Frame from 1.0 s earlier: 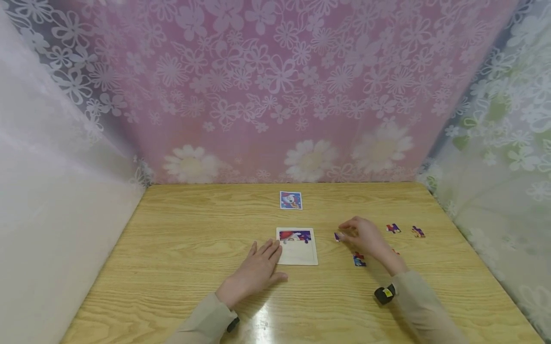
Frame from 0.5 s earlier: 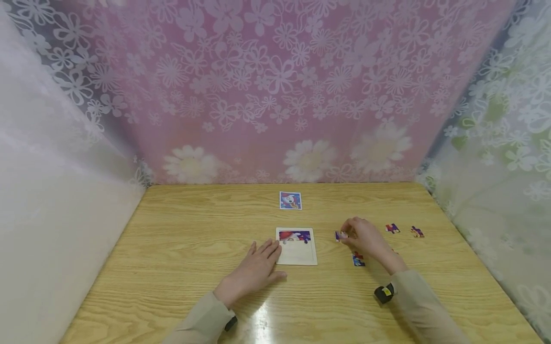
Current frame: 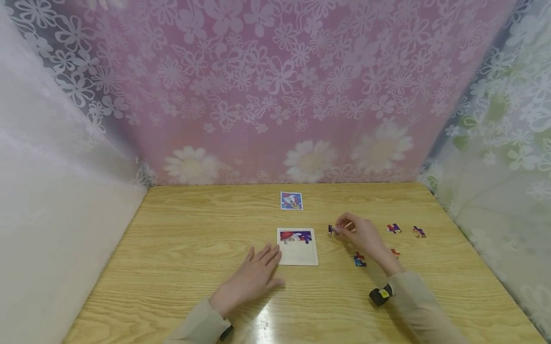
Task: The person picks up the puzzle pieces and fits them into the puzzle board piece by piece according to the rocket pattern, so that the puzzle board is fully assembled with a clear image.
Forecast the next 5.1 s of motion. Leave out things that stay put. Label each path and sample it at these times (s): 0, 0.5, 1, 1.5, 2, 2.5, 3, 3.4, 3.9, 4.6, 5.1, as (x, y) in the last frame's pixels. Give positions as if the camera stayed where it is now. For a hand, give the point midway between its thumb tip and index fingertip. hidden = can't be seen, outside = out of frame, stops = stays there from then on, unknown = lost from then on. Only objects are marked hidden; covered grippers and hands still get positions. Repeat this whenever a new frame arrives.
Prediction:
purple and white puzzle piece: (332, 230) (306, 230) (288, 240) (286, 245) stops
right hand: (341, 228) (314, 228) (297, 236) (294, 243) (293, 242) (293, 242) (303, 232) (328, 228) (367, 223) (372, 230) (374, 231)

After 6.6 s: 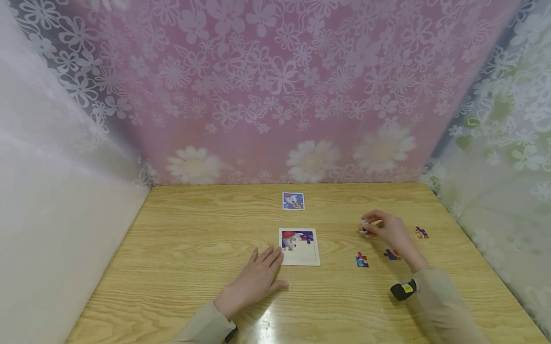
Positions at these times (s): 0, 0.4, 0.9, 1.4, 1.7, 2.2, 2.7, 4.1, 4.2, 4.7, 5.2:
white puzzle piece with black spot: (365, 226) (349, 227) (320, 231) (299, 242) stops
right hand: (368, 222) (354, 220) (325, 226) (304, 237) (303, 239) (302, 241) (302, 236) (386, 218) (391, 219) (399, 227) (394, 227)

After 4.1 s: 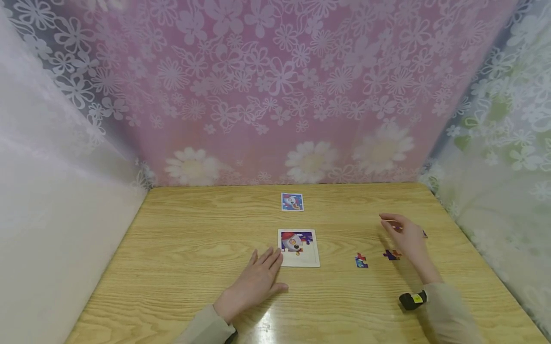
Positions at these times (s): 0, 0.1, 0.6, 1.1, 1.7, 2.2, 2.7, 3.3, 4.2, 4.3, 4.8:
red and purple puzzle piece: (397, 228) (397, 229) (396, 229) (391, 229) (386, 231) (381, 226) (361, 226) (336, 228) (308, 243) stops
right hand: (385, 218) (391, 219) (398, 228) (394, 227) (393, 227) (388, 222) (369, 221) (344, 224) (317, 242) stops

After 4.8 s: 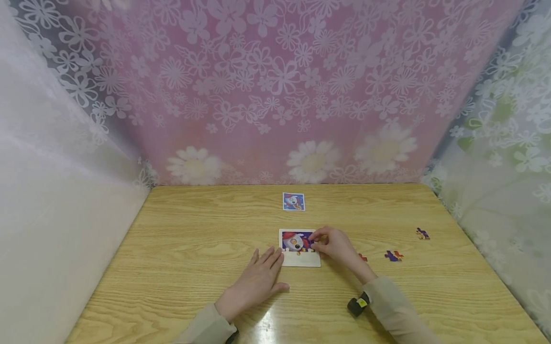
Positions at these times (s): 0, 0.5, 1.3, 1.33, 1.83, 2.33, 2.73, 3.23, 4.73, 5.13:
blue and red corner puzzle piece: (364, 258) (364, 258) (364, 258) (364, 258) (364, 258) (362, 261) (361, 262) (350, 250) (287, 254) (288, 256)
right hand: (316, 243) (314, 245) (335, 232) (336, 232) (359, 248) (364, 260) (365, 258) (354, 244) (293, 247) (292, 249)

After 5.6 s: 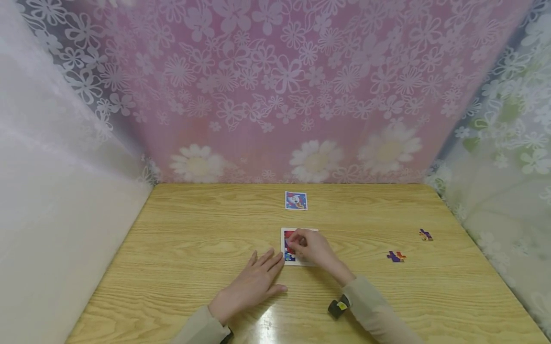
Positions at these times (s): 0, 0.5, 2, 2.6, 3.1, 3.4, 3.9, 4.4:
purple and orange puzzle piece: hidden hidden (396, 256) (395, 256) (389, 250) (378, 241) (356, 236) (327, 239)
right hand: (295, 244) (307, 236) (404, 256) (403, 257) (398, 248) (387, 238) (364, 233) (336, 237)

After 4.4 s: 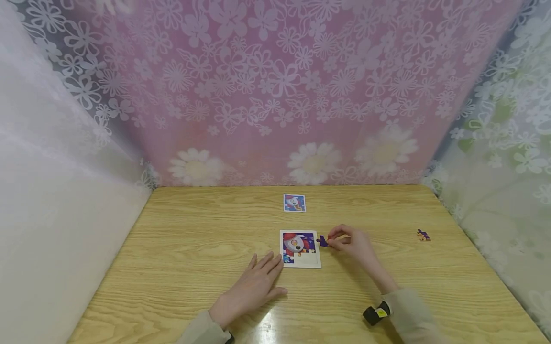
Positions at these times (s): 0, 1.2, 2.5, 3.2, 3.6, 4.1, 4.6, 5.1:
purple and orange puzzle piece: (325, 241) (299, 258) stops
right hand: (334, 238) (308, 254) (308, 245) (347, 231) (390, 224) (423, 228) (427, 234) (427, 234)

